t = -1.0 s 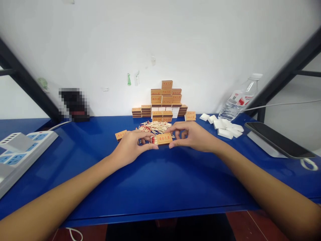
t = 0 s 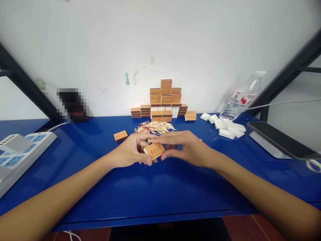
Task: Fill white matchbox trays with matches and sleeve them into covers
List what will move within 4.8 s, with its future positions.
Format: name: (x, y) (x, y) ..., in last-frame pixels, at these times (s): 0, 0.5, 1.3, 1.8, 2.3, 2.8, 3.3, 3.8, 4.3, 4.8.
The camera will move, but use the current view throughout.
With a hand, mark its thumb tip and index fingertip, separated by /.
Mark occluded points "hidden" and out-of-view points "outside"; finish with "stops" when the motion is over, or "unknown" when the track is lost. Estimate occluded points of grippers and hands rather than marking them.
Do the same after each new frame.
orange matchbox cover: (155, 151) (139, 115) (134, 106) stops
white matchbox tray: hidden hidden hidden (194, 142) (194, 138) (164, 154) (161, 157) (157, 152) stops
small bunch of red-tipped matches: hidden hidden hidden hidden hidden hidden (165, 134) (167, 136) (161, 149) (161, 151)
left hand: (158, 162)/(161, 139) (138, 118)/(137, 121) (136, 109)/(130, 108) (131, 114)/(124, 112) (126, 142)/(120, 137) (144, 142)/(138, 135) (159, 165)/(155, 156) (155, 158)/(152, 151) stops
right hand: (162, 157)/(150, 141) (166, 132)/(162, 124) (172, 128)/(171, 132) (190, 116)/(189, 120) (193, 143)/(191, 137) (167, 161)/(163, 150) (168, 136)/(170, 134) (172, 136)/(176, 139) (166, 148)/(169, 150) (165, 143)/(166, 143)

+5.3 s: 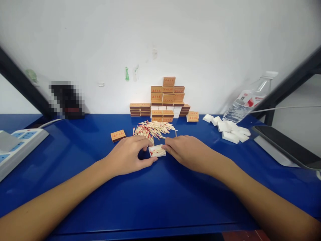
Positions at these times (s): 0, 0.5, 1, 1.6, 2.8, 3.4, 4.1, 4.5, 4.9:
white matchbox tray: (157, 151) (157, 150) (158, 150) (158, 158) stops
small bunch of red-tipped matches: (157, 151) (157, 150) (157, 150) (158, 158) (156, 154) hidden hidden hidden hidden
small bunch of red-tipped matches: hidden hidden hidden hidden (166, 142) (158, 153) (157, 153) (157, 154) (156, 156)
left hand: (155, 158)/(151, 151) (156, 155)/(153, 148) (155, 156)/(153, 148) (156, 165)/(152, 157) (155, 160)/(151, 153) (155, 161)/(148, 157) (155, 161)/(150, 155) (156, 161)/(149, 156) (156, 161)/(145, 158)
right hand: (164, 147)/(171, 152) (160, 146)/(170, 152) (164, 145)/(165, 146) (160, 144)/(165, 147) (168, 141)/(175, 145) (159, 154)/(164, 155) (165, 153)/(168, 156) (163, 152)/(168, 155) (159, 154)/(164, 158)

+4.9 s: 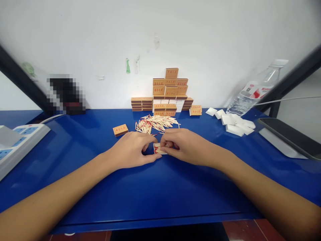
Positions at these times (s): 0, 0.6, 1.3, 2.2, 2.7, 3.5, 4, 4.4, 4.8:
left hand: (160, 154)/(148, 152) (160, 154)/(150, 151) (159, 153)/(153, 148) (160, 157)/(150, 152) (158, 155)/(156, 147) (161, 151)/(162, 144) (161, 152)/(160, 146) stops
right hand: (162, 147)/(167, 150) (161, 149)/(165, 152) (165, 147)/(163, 150) (166, 145)/(165, 145) (165, 146)/(168, 148) (167, 145)/(167, 144) (166, 147)/(168, 150) stops

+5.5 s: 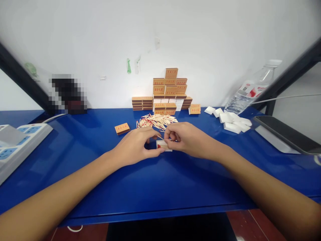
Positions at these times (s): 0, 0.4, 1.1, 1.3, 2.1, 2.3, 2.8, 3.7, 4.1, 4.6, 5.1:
single red-tipped match: (160, 137) (161, 136) (162, 141) (162, 145) hidden hidden hidden hidden hidden hidden hidden
few red-tipped matches: hidden hidden hidden hidden (170, 138) (171, 137) (170, 137) (162, 145) (164, 146) hidden hidden
left hand: (163, 149)/(161, 142) (162, 136)/(159, 142) (163, 145)/(161, 139) (162, 153)/(158, 144) (163, 156)/(158, 149) (163, 156)/(158, 149) (163, 156)/(157, 148) (161, 152)/(155, 146) (161, 153)/(156, 145) (160, 150)/(157, 143) (160, 148)/(155, 143)
right hand: (165, 143)/(169, 143) (162, 140)/(167, 142) (166, 141)/(170, 143) (165, 143)/(168, 144) (175, 136)/(177, 137) (175, 134)/(177, 137) (174, 139)/(177, 140) (165, 145)/(169, 148) (170, 137)/(174, 139) (175, 139)/(178, 142) (171, 133)/(174, 134)

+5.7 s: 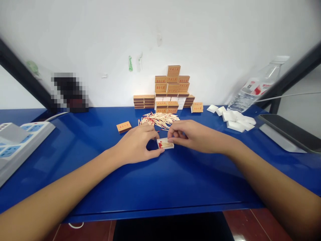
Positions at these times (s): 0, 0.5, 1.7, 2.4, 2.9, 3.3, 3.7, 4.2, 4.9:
small bunch of red-tipped matches: hidden (169, 130) (170, 137) (168, 141) (166, 140) (166, 141) stops
left hand: (164, 149)/(158, 143) (164, 150)/(159, 143) (164, 150)/(158, 143) (163, 150)/(161, 143) (162, 148)/(162, 149) (162, 147)/(161, 149) (162, 145)/(161, 147) (167, 146)/(165, 142) (165, 150)/(163, 141)
right hand: (170, 137)/(174, 140) (175, 132)/(179, 135) (172, 135)/(178, 139) (173, 139)/(180, 139) (170, 146)/(182, 147) (176, 142)/(185, 146) (171, 140)/(177, 142) (171, 134)/(180, 139) (173, 142)/(178, 145)

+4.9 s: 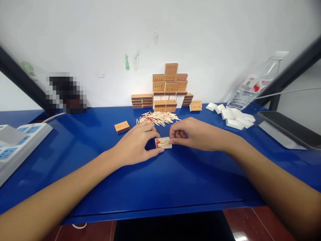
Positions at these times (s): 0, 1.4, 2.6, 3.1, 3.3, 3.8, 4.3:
white matchbox tray: (164, 143) (163, 143) (164, 143) (160, 139) (161, 140) (172, 158) (171, 157)
few red-tipped matches: hidden hidden (172, 120) (158, 134) (159, 138) hidden hidden
left hand: (164, 149)/(162, 141) (163, 149)/(159, 143) (163, 149)/(161, 141) (160, 143)/(156, 138) (161, 146)/(156, 141) (170, 167)/(166, 156) (170, 166)/(165, 156)
right hand: (172, 141)/(176, 144) (165, 143)/(168, 144) (176, 122)/(173, 120) (161, 133)/(162, 135) (163, 133)/(163, 135) (142, 125)/(154, 127) (154, 130)/(163, 130)

